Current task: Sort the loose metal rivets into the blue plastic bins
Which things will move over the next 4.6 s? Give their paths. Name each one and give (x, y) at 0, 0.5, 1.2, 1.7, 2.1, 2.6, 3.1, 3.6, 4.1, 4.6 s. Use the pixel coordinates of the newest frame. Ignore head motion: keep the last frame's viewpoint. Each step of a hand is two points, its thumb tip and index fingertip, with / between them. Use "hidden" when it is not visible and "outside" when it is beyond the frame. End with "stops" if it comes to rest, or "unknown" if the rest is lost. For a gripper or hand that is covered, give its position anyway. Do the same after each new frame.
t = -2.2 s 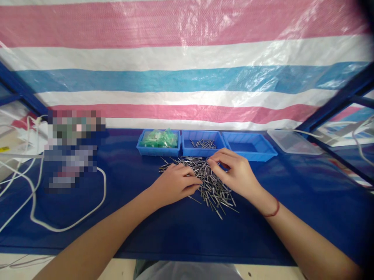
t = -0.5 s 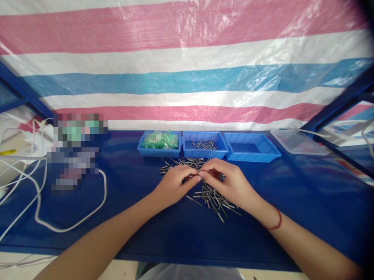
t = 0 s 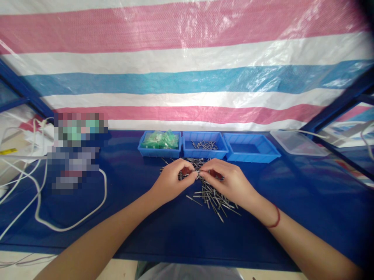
metal rivet: (198, 173) (209, 148) hidden hidden hidden hidden hidden hidden hidden hidden
left hand: (196, 174)/(193, 175) (196, 182)/(199, 183) (201, 192)/(203, 194) (202, 194)/(200, 193) (201, 191)/(197, 189) (202, 193)/(198, 191) (196, 177)/(194, 178) (195, 176)/(198, 176) (197, 175)/(197, 174) (196, 173)/(196, 172)
right hand: (203, 174)/(201, 176) (211, 151)/(212, 151) (208, 169)/(204, 172) (206, 172)/(203, 175) unknown

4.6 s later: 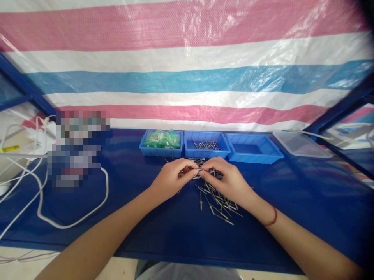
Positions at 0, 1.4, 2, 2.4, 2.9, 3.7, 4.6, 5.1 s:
metal rivet: hidden hidden hidden (200, 177) (199, 172) (201, 168) hidden hidden
left hand: (197, 172)/(198, 172) (200, 187)/(199, 187) (202, 188)/(198, 188) (202, 189)/(198, 187) (197, 174)/(198, 173) (197, 173)/(203, 168) (210, 204)/(212, 195) (211, 202)/(214, 200)
right hand: (202, 173)/(201, 175) (207, 170)/(203, 168) (203, 174)/(201, 174) (202, 175)/(200, 177) (202, 177)/(200, 181) (205, 171)/(204, 169) (216, 156)/(217, 161) (209, 168)/(212, 174)

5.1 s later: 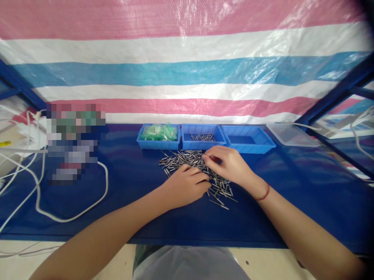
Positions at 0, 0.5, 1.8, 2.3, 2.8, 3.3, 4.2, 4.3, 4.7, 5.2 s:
metal rivet: hidden hidden (181, 217) (174, 221) (179, 198) hidden hidden hidden hidden hidden
left hand: (207, 190)/(210, 188) (200, 180)/(200, 179) (191, 159)/(194, 155) (187, 154)/(187, 155) (189, 156)/(189, 158) (189, 156)/(189, 157) (198, 166)/(196, 166) (198, 165)/(195, 165) (193, 162)/(193, 162) (187, 164)/(189, 163)
right hand: (205, 157)/(208, 163) (201, 165)/(202, 170) (202, 158)/(201, 161) (186, 235)/(177, 216) (184, 209)/(186, 210) (194, 172)/(191, 167) (199, 164)/(197, 163) (200, 163)/(198, 161) (202, 159)/(198, 159) (203, 152)/(202, 151)

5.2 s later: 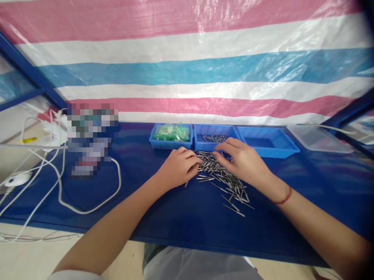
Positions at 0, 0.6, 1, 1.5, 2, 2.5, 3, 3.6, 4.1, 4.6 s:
metal rivet: hidden hidden (212, 166) (212, 163) (227, 139) hidden hidden hidden hidden hidden
left hand: (200, 166)/(203, 165) (209, 173)/(210, 168) (215, 170)/(211, 169) (213, 167)/(214, 164) (211, 168)/(213, 158) (210, 179)/(212, 177) (213, 187)/(211, 181) (208, 178)/(207, 178) (202, 166)/(205, 158) (203, 168)/(203, 165)
right hand: (218, 154)/(217, 152) (220, 177)/(222, 182) (217, 170)/(215, 174) (214, 169)/(212, 172) (229, 143)/(228, 145) (227, 155)/(228, 159) (222, 170)/(224, 173) (227, 167)/(220, 167) (214, 165)/(208, 162) (210, 161)/(207, 161)

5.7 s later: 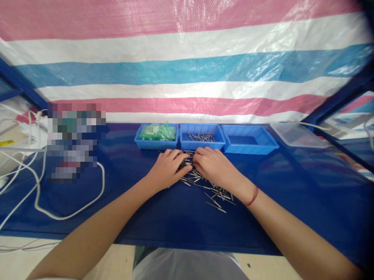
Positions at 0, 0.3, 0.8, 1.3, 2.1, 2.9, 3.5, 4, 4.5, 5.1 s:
metal rivet: hidden hidden (191, 159) (190, 156) (190, 160) (200, 141) hidden hidden hidden hidden
left hand: (191, 168)/(190, 158) (189, 163)/(190, 155) (190, 162)/(189, 159) (186, 157)/(187, 157) (189, 160)/(189, 160) (186, 156)/(190, 151) (180, 159)/(186, 156) (184, 162)/(182, 163) (187, 161)/(186, 161) (190, 160)/(191, 158)
right hand: (195, 161)/(196, 164) (195, 161)/(194, 162) (192, 162)/(190, 165) (194, 160)/(191, 162) (190, 164)/(188, 166) (202, 145)/(202, 145) (194, 159)/(190, 159) (190, 164)/(189, 166) stops

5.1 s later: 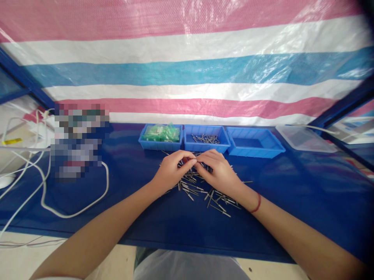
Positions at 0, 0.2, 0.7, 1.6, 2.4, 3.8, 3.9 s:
metal rivet: (196, 160) (195, 159) (202, 144) hidden hidden hidden hidden
left hand: (195, 161)/(195, 160) (194, 160)/(195, 159) (189, 157)/(191, 151) (183, 159)/(187, 159) (186, 162)/(195, 158) (194, 163)/(197, 162) (195, 165)/(197, 161)
right hand: (196, 165)/(194, 166) (196, 164)/(195, 165) (204, 146)/(206, 149) (194, 183)/(196, 184) (203, 163)/(200, 167) (198, 164)/(197, 165) (201, 162)/(200, 162)

